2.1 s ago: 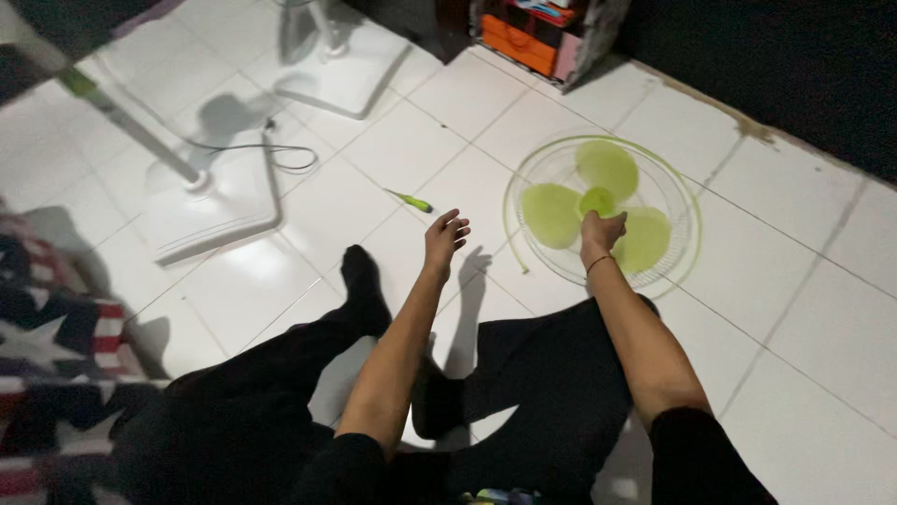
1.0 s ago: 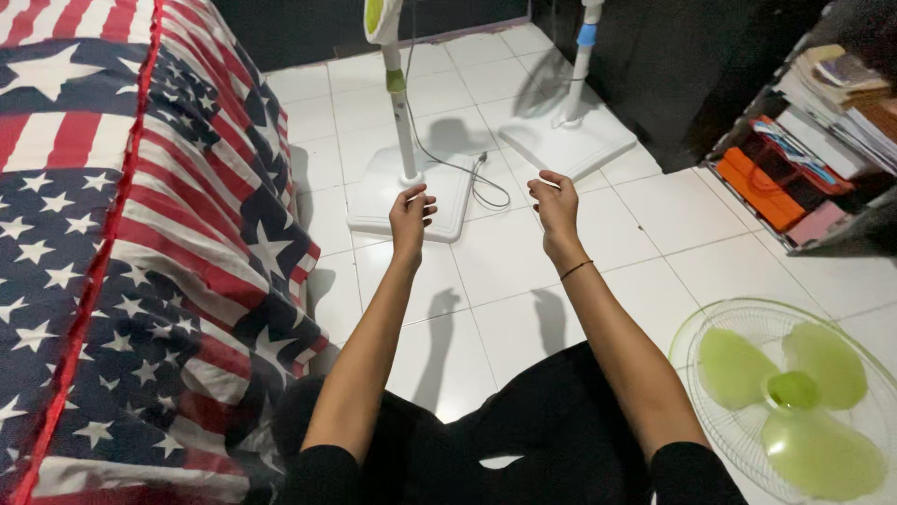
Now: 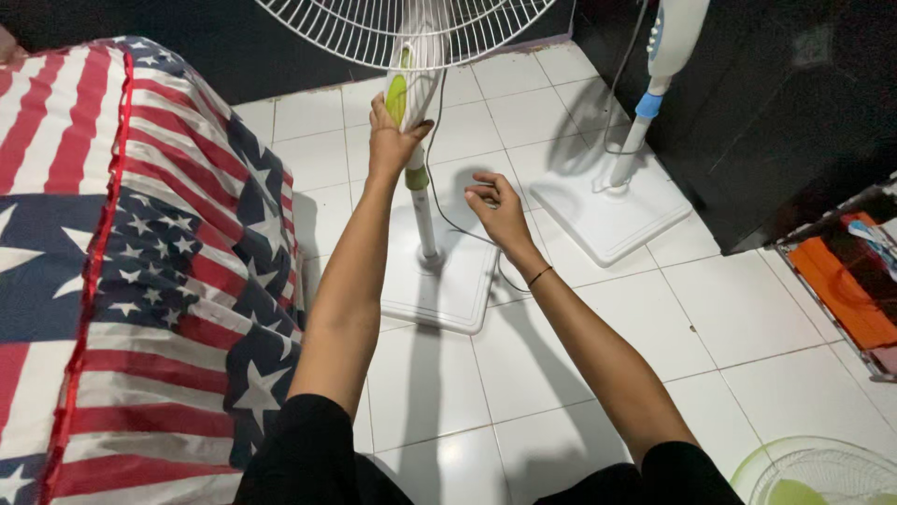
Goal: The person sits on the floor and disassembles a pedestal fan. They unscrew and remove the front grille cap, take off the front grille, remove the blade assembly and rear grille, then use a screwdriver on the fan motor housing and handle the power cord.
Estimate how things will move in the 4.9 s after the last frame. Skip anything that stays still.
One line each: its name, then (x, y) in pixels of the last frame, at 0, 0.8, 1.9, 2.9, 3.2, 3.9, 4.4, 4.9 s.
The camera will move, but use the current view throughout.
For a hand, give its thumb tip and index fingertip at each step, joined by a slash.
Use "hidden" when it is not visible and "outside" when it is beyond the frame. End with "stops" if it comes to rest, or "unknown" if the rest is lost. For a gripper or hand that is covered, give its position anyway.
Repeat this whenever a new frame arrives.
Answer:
white rear wire grille: (406, 14) outside outside stops
white and green pedestal fan: (416, 171) (428, 221) (434, 256) (426, 244) stops
left hand: (431, 129)/(383, 93) (445, 184)/(394, 150) (456, 236)/(403, 201) outside (381, 20)/outside outside outside outside
right hand: (470, 197)/(476, 180) (460, 154)/(475, 129) (451, 266)/(477, 249) outside outside outside outside outside

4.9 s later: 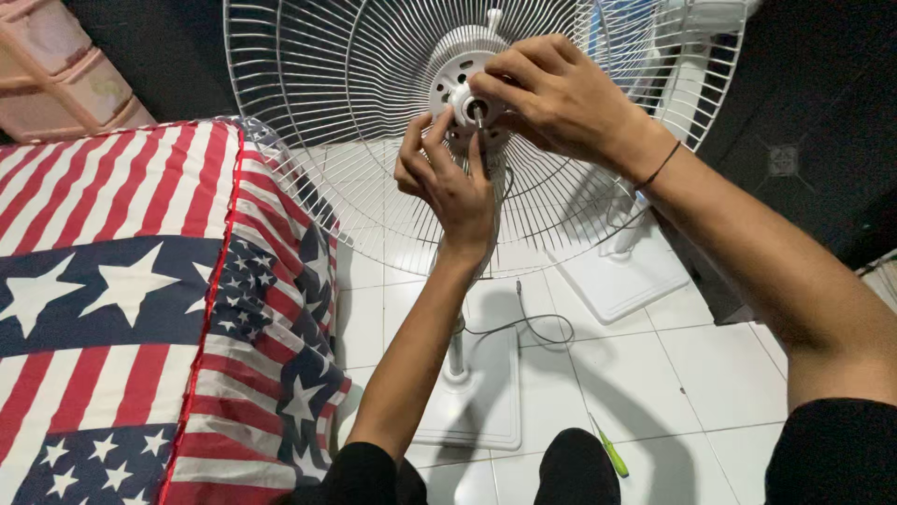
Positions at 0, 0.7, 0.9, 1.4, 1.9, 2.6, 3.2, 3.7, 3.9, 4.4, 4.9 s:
white plastic lock nut: (475, 107) (462, 102) (462, 101) (471, 103) (469, 97) (466, 101) (465, 97) stops
left hand: (479, 140)/(447, 114) (445, 124)/(442, 82) (450, 132)/(433, 100) (441, 136)/(428, 87) (423, 146)/(443, 109) (431, 117)/(399, 40) (464, 164)/(441, 78) (462, 157)/(437, 83) stops
right hand: (494, 123)/(475, 80) (467, 133)/(487, 90) (474, 127)/(481, 81) (471, 137)/(502, 70) (475, 131)/(489, 80) (460, 141)/(487, 79) (495, 142)/(507, 88) (491, 140)/(496, 92) stops

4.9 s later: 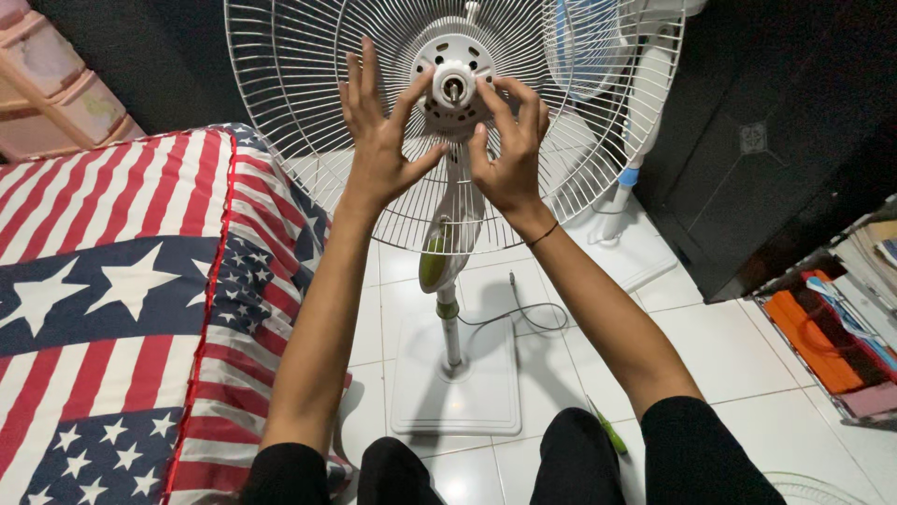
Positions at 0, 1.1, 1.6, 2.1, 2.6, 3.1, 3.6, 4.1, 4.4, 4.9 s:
left hand: (454, 148)/(423, 83) (459, 145)/(421, 85) (452, 124)/(422, 89) stops

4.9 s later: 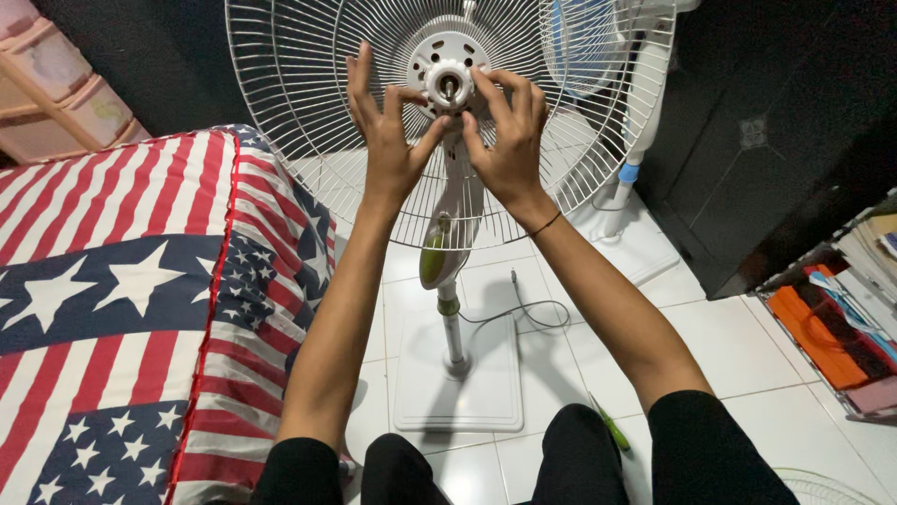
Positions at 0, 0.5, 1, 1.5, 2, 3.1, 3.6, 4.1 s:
white plastic lock nut: (448, 84) (448, 84) (447, 87) (451, 87) (447, 87) (448, 88) (445, 96) (453, 119)
left hand: (455, 119)/(421, 89) (457, 115)/(417, 83) (456, 117)/(428, 72) (462, 120)/(416, 94) (455, 125)/(411, 74) (462, 119)/(428, 72) (450, 132)/(418, 91) (449, 160)/(424, 107)
right hand: (469, 119)/(478, 73) (467, 120)/(476, 73) (470, 119)/(475, 71) (470, 119)/(480, 67) (467, 120)/(477, 68) (470, 121)/(474, 67) (460, 134)/(465, 77) (466, 134)/(479, 107)

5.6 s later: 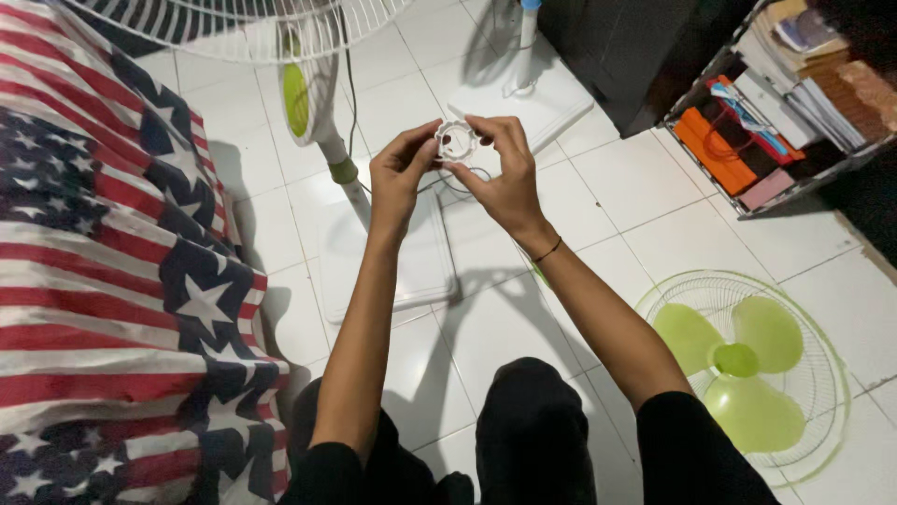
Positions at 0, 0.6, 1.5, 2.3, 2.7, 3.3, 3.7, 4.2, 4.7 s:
white plastic lock nut: (454, 140) (512, 268) (705, 354) (685, 402) hidden hidden hidden hidden hidden
white rear wire grille: (252, 20) (252, 20) (252, 20) (252, 20) (252, 20) (252, 20) outside outside outside
left hand: (433, 141)/(439, 121) (493, 277)/(496, 261) (561, 313)/(562, 298) (493, 286)/(495, 269) (414, 247)/(413, 229) outside outside outside outside
right hand: (446, 167)/(468, 119) (508, 305)/(528, 275) (694, 362)/(715, 354) (673, 401)/(692, 399) (656, 333)/(671, 320) outside outside outside outside

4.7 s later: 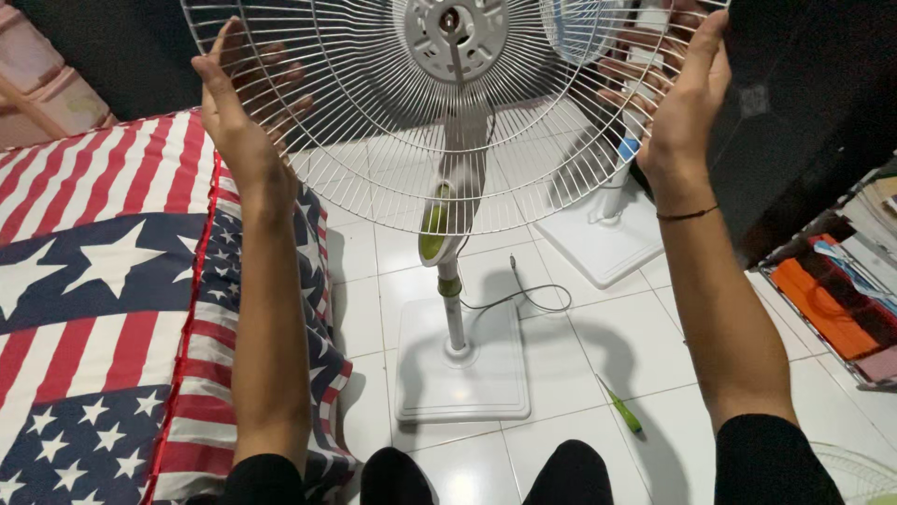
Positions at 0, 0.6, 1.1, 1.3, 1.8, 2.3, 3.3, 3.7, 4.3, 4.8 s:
white rear wire grille: (455, 36) (456, 129) (496, 246) (513, 291) (549, 336) (576, 309) (713, 358) (717, 366) (699, 375) (691, 383)
front wire grille: (855, 476) (855, 476) (855, 476) (855, 476) (855, 476) (855, 476) (855, 476) (855, 476) outside outside
left hand: (207, 75)/(242, 32) (194, 207)/(242, 164) (302, 355)/(336, 306) (348, 411)/(374, 365) (433, 496)/(439, 457) (457, 449)/(472, 420) (634, 472)/(641, 453) (653, 461)/(656, 443) (644, 453)/(649, 439) (637, 450)/(642, 439)
right hand: (721, 36)/(673, 8) (736, 164)/(670, 139) (761, 333)/(695, 297) (778, 414)/(713, 373) outside/(744, 488) outside/(762, 494) outside outside outside outside

